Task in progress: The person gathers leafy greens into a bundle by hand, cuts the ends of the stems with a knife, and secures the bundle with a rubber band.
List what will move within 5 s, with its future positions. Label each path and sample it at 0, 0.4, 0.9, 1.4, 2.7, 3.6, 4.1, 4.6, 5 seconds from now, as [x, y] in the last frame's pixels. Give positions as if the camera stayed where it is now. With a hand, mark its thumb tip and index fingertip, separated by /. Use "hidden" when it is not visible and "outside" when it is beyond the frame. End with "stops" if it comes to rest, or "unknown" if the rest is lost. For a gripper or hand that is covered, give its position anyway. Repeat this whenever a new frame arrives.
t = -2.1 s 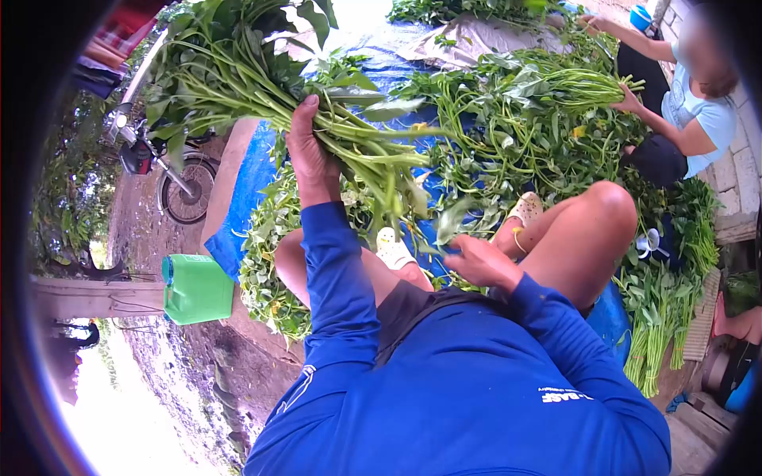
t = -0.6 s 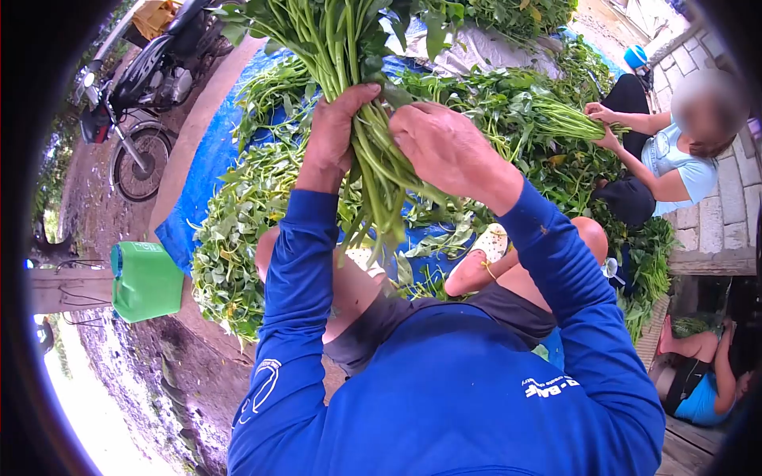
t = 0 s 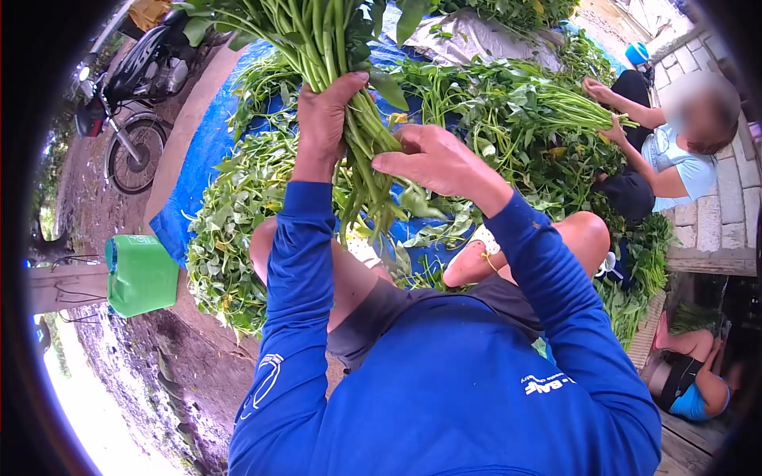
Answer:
bundle of leafy greens: [333, 71] [284, 85] [221, 113] [248, 89] [343, 127] [390, 154] [385, 157] [393, 157] [396, 156]
leafy green stem: hidden hidden hidden [423, 116] [476, 100] hidden hidden hidden hidden
left hand: [361, 74]/[361, 74] [314, 80]/[307, 78] [226, 93]/[227, 98] [260, 87]/[259, 91] [371, 136]/[368, 138] [413, 159]/[413, 152] [404, 157]/[411, 160] [401, 162]/[415, 169] [416, 168]/[422, 175]
right hand: [382, 162]/[402, 162] [347, 176]/[367, 163] [418, 172]/[415, 172] [420, 143]/[424, 141] [490, 143]/[480, 131] [422, 179]/[424, 179] [429, 182]/[429, 179] [428, 141]/[435, 138] [449, 119]/[456, 102]

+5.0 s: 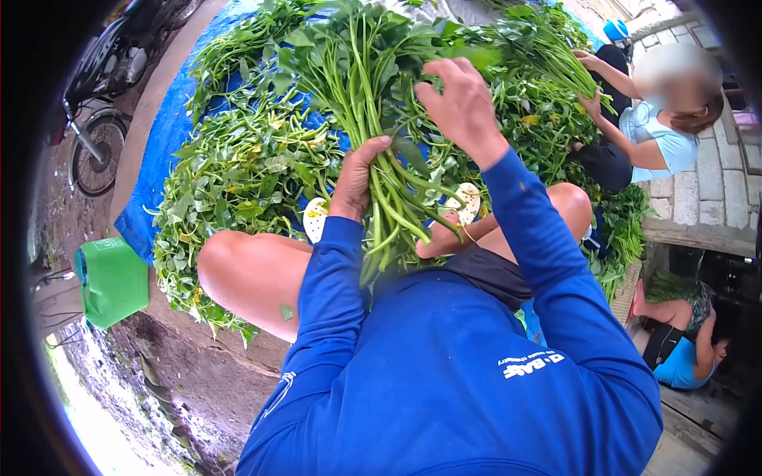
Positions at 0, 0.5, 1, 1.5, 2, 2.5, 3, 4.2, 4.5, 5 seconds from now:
bundle of leafy greens: [363, 125] [365, 165] [370, 158] [340, 130] [365, 123] [361, 126] [355, 125] [292, 120] [314, 107] [322, 99]
leafy green stem: hidden hidden hidden hidden [467, 101] [505, 86] [475, 41] hidden hidden hidden
leafy green stem: hidden hidden hidden hidden hidden hidden hidden hidden [407, 84] [417, 66]
left hand: [385, 137]/[392, 144] [385, 165]/[391, 173] [392, 162]/[387, 167] [364, 135]/[364, 142] [386, 134]/[383, 140] [386, 136]/[386, 141] [383, 133]/[384, 138] [320, 119]/[309, 117] [343, 116]/[332, 114] [350, 108]/[339, 107]
right hand: [422, 84]/[430, 65] [391, 192]/[395, 192] [385, 219]/[398, 182] [430, 139]/[432, 143] [468, 119]/[469, 116] [519, 106]/[513, 93] [491, 102]/[486, 83] [420, 149]/[420, 153] [410, 110]/[414, 107] [429, 85]/[426, 85]

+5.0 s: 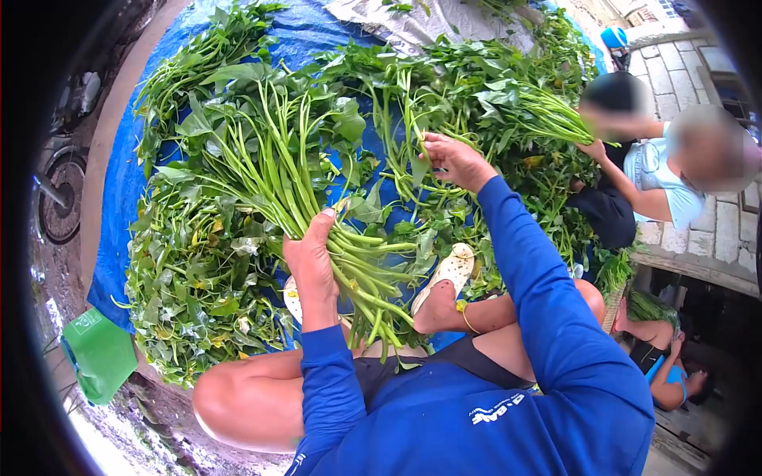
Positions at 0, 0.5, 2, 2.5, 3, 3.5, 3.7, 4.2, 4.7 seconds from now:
bundle of leafy greens: [288, 196] [283, 221] [347, 246] [353, 244] [338, 258] [82, 236] hidden [101, 270] [78, 198]
leafy green stem: [411, 113] [528, 143] hidden hidden hidden hidden hidden hidden hidden
left hand: [329, 213]/[313, 201] [326, 239]/[326, 232] [378, 264]/[375, 265] [376, 257]/[377, 256] [363, 263]/[368, 259] [136, 227]/[165, 209] [70, 313]/[94, 244] [141, 288]/[189, 200] [84, 157]/[104, 141]
right hand: [428, 145]/[421, 138] [588, 165]/[571, 163] [383, 276]/[379, 272] [373, 325]/[386, 264] [378, 333]/[375, 287] [370, 406]/[358, 395] [429, 416]/[426, 406] [391, 379]/[387, 376] [369, 349]/[365, 345]

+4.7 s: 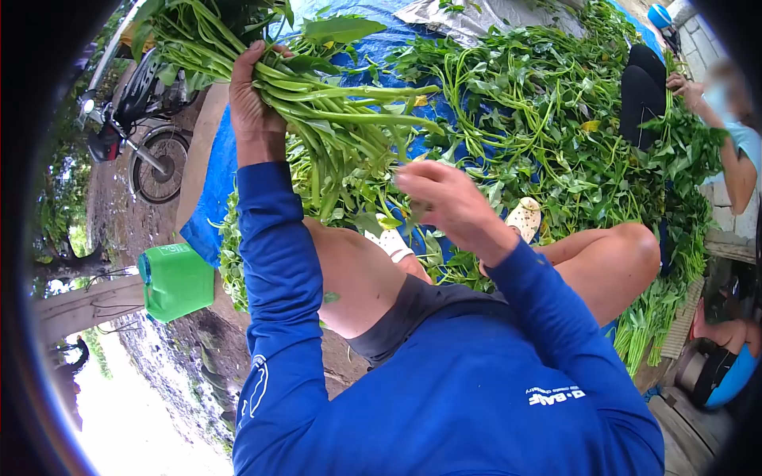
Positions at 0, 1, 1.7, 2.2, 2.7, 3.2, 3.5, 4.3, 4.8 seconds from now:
bundle of leafy greens: [244, 65] [229, 67] [252, 64] [275, 62] [260, 75] [225, 120] [239, 104] [340, 84] [403, 112]
leafy green stem: hidden hidden hidden hidden hidden hidden [456, 100] [520, 14] hidden
left hand: [256, 46]/[265, 46] [252, 64]/[269, 64] [268, 70]/[292, 61] [300, 60]/[310, 56] [274, 66]/[280, 68] [232, 102]/[239, 101] [240, 94]/[251, 95] [367, 94]/[368, 97] [424, 127]/[427, 119]
right hand: [402, 176]/[401, 181] [348, 108]/[354, 101] [322, 69]/[325, 63] [327, 99]/[327, 95] [366, 192]/[364, 183] [465, 131]/[464, 132] [466, 128]/[468, 125] [537, 74]/[531, 59] [459, 168]/[451, 152]

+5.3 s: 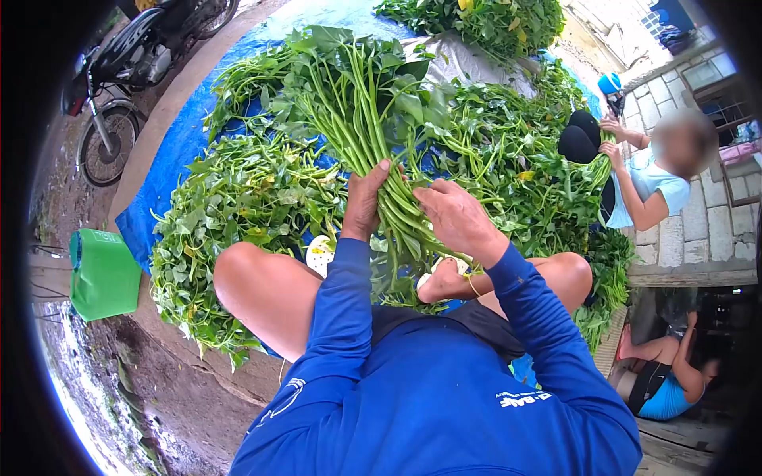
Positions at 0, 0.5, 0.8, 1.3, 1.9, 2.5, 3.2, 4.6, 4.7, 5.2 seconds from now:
bundle of leafy greens: [367, 149] [368, 143] [354, 149] [318, 132] [325, 124] [358, 52] [531, 133] [442, 278] [447, 276] [444, 285]
left hand: [384, 160]/[391, 160] [390, 163]/[394, 153] [378, 163]/[383, 161] [336, 149]/[348, 144] [342, 142]/[348, 139] [316, 71]/[325, 44] [491, 121]/[513, 96] [399, 253]/[391, 243] [415, 253]/[408, 244] [411, 284]/[410, 274]
right hand: [427, 208]/[421, 194] [395, 172]/[396, 167] [394, 202]/[390, 193] [461, 263]/[457, 250] [435, 272]/[437, 272] [505, 278]/[490, 240] [635, 138]/[638, 100] [456, 307]/[457, 278] [461, 309]/[459, 282] [467, 274]/[465, 271]

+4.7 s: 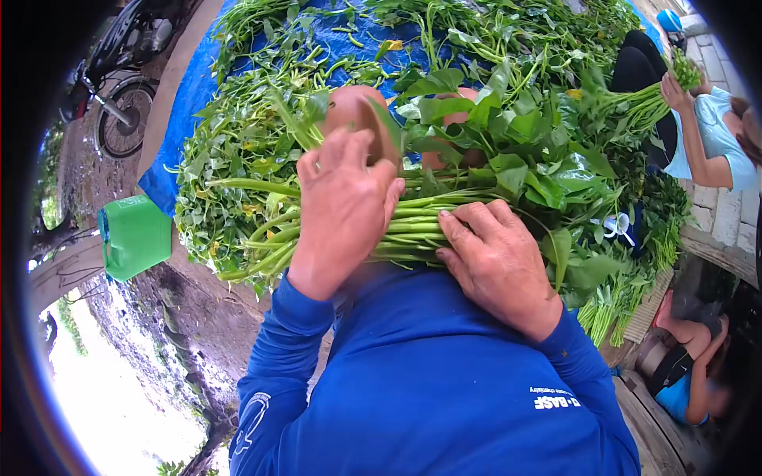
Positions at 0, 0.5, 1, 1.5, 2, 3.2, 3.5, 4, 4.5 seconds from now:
bundle of leafy greens: [435, 208] [431, 220] [446, 224] [461, 232] [446, 240] [436, 191] [442, 203] [439, 218] [419, 214]
left hand: [393, 178]/[385, 166] [387, 217]/[388, 204] [465, 167]/[452, 164] [489, 201]/[460, 205] [478, 203]/[449, 202] [450, 145]/[464, 136] [444, 168]/[471, 132] [428, 173]/[436, 137] [426, 141]/[409, 108]
right hand: [452, 254]/[450, 219] [464, 207]/[463, 203] [478, 228]/[479, 224] [556, 174]/[554, 138] [474, 273]/[469, 230] [459, 220]/[448, 187] [473, 270]/[457, 237] [451, 195]/[429, 106] [471, 180]/[454, 154]

